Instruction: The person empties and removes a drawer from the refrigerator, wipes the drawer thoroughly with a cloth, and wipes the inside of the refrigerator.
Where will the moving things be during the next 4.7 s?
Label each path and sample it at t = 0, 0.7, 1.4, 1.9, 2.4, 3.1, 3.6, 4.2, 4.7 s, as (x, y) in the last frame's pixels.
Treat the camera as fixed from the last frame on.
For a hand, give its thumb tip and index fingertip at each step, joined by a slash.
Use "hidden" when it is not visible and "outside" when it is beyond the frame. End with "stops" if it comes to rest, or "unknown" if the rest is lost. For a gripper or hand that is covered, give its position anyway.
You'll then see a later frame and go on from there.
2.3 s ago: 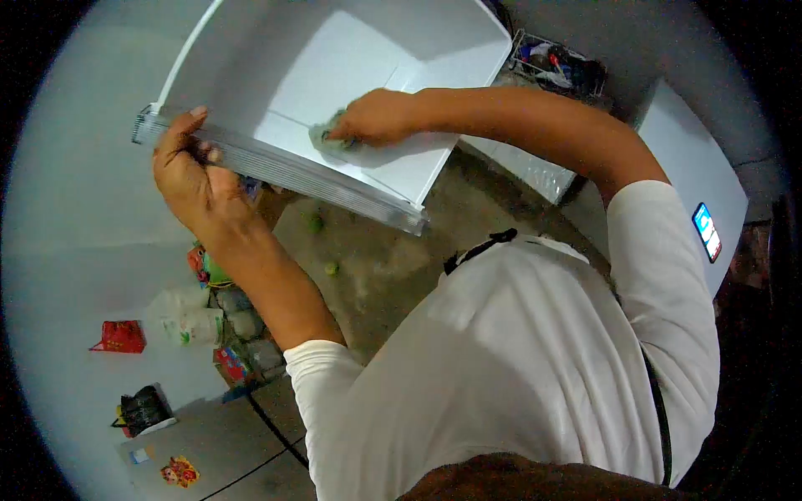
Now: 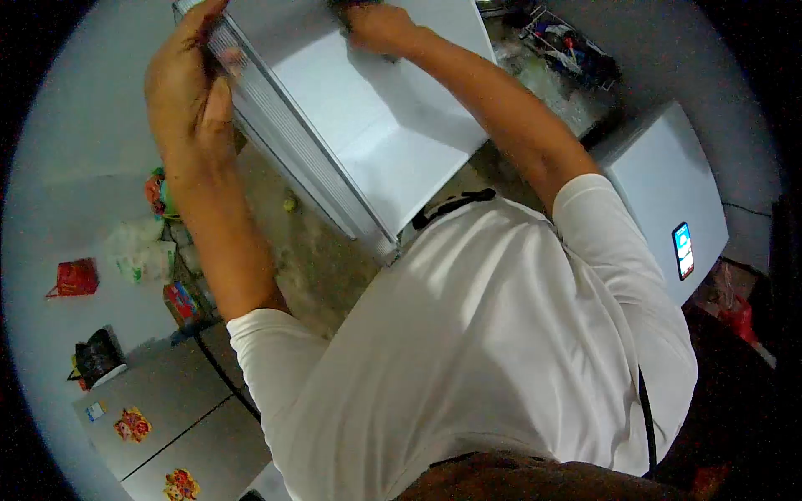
white plastic refrigerator drawer: (357, 113) (377, 111) (474, 118) (418, 130) (486, 98) (511, 105) (520, 114) (516, 138) (517, 144)
pale green cleaning cloth: (342, 13) (452, 12) (551, 35) (527, 145) (553, 161) (563, 101) (582, 85) (495, 162) (586, 117)
left hand: outside (231, 12)/(225, 8) outside outside unknown
right hand: (344, 22)/(343, 8) outside (546, 66)/(551, 51) (536, 116)/(538, 69) (556, 124)/(572, 92) (580, 83)/(585, 88) (540, 58)/(558, 52) (494, 220)/(473, 203) (597, 142)/(597, 123)

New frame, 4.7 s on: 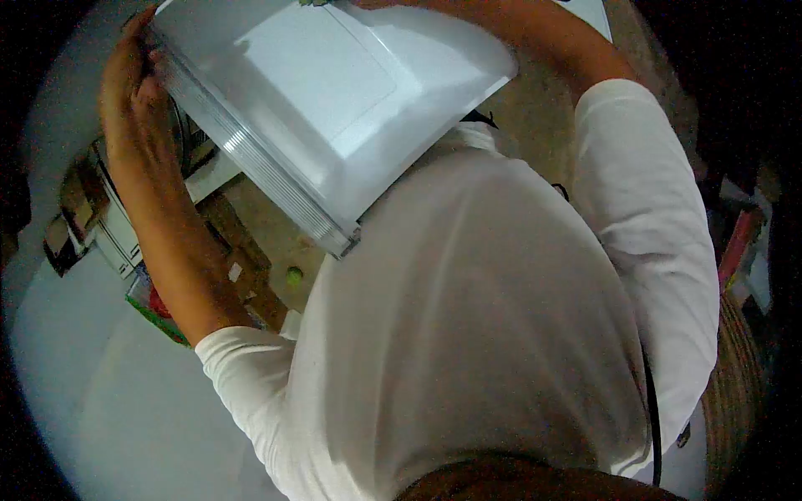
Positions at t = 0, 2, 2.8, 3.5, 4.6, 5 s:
white plastic refrigerator drawer: (320, 100) (343, 97) (278, 79) (286, 164) (308, 175) (316, 163)
pale green cleaning cloth: (316, 4) (415, 54) (386, 23) (355, 16) (346, 110) (360, 103)
left hand: (153, 13)/(163, 13) (264, 233)/(245, 240) (423, 119)/(400, 160) (345, 231)/(325, 229) (356, 220)/(355, 232) (353, 195)/(347, 210)
right hand: outside (397, 59)/(387, 58) (336, 27)/(344, 27) (310, 15)/(311, 23) (343, 114)/(336, 110) (342, 84)/(335, 93)

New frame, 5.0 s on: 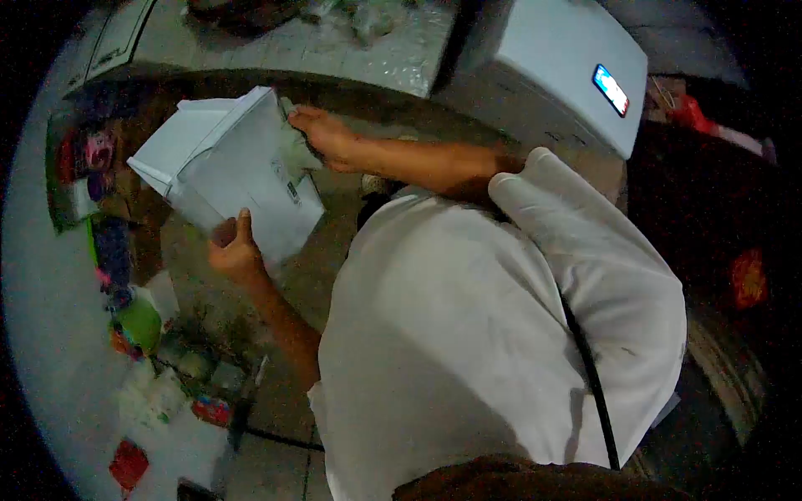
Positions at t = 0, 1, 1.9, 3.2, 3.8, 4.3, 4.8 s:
white plastic refrigerator drawer: (232, 169) outside outside hidden hidden hidden hidden
pale green cleaning cloth: (294, 144) (395, 100) (431, 97) (231, 302) (231, 432) (273, 456) (267, 465)
left hand: (240, 215)/(229, 225) (311, 13)/outside (437, 9)/outside (233, 328)/(229, 325) (254, 450)/(249, 453) (283, 470)/(283, 469) (267, 466)/(270, 462)
right hand: (293, 119)/(284, 123) (418, 86)/(403, 81) (451, 84)/(434, 81) (207, 285)/(200, 273) (197, 420)/(193, 431) (264, 441)/(265, 444) (262, 461)/(264, 461)

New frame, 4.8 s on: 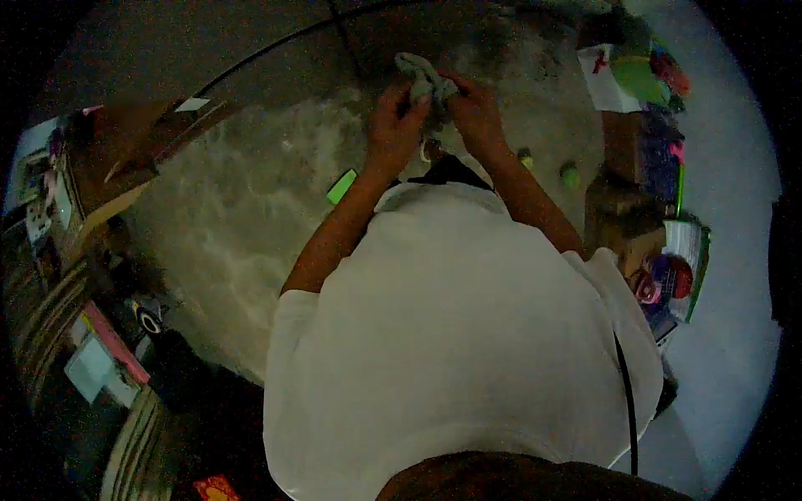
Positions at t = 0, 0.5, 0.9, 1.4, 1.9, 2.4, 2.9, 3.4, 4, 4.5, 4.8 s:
pale green cleaning cloth: (426, 80) outside (426, 38) (461, 70) (492, 99) (549, 130) (510, 123) (369, 10) outside outside outside
gray refrigerator door with red-lidded jars: outside outside outside outside outside (587, 21) stops
gray refrigerator door with yellow-lidded jars: (200, 44) (200, 44) (200, 44) (200, 44) (200, 44) (133, 11) (128, 30) (95, 136) (106, 133) (109, 115) (109, 115)
left hand: (431, 106)/(418, 91) (396, 13)/(372, 5) (293, 34)/(300, 33) (276, 27)/(290, 19) (330, 68)/(350, 67) (257, 35)/(266, 26) (244, 53)/(256, 42) (232, 142)/(246, 129) (223, 166)/(236, 156) (261, 130)/(277, 126) (270, 67)/(282, 70)
right hand: (447, 102)/(439, 82) (402, 10)/(389, 4) (444, 28)/(436, 30) (479, 55)/(471, 53) (518, 74)/(501, 68) (585, 101)/(573, 92) (531, 112)/(520, 106) (373, 4)/(375, 5) outside outside outside

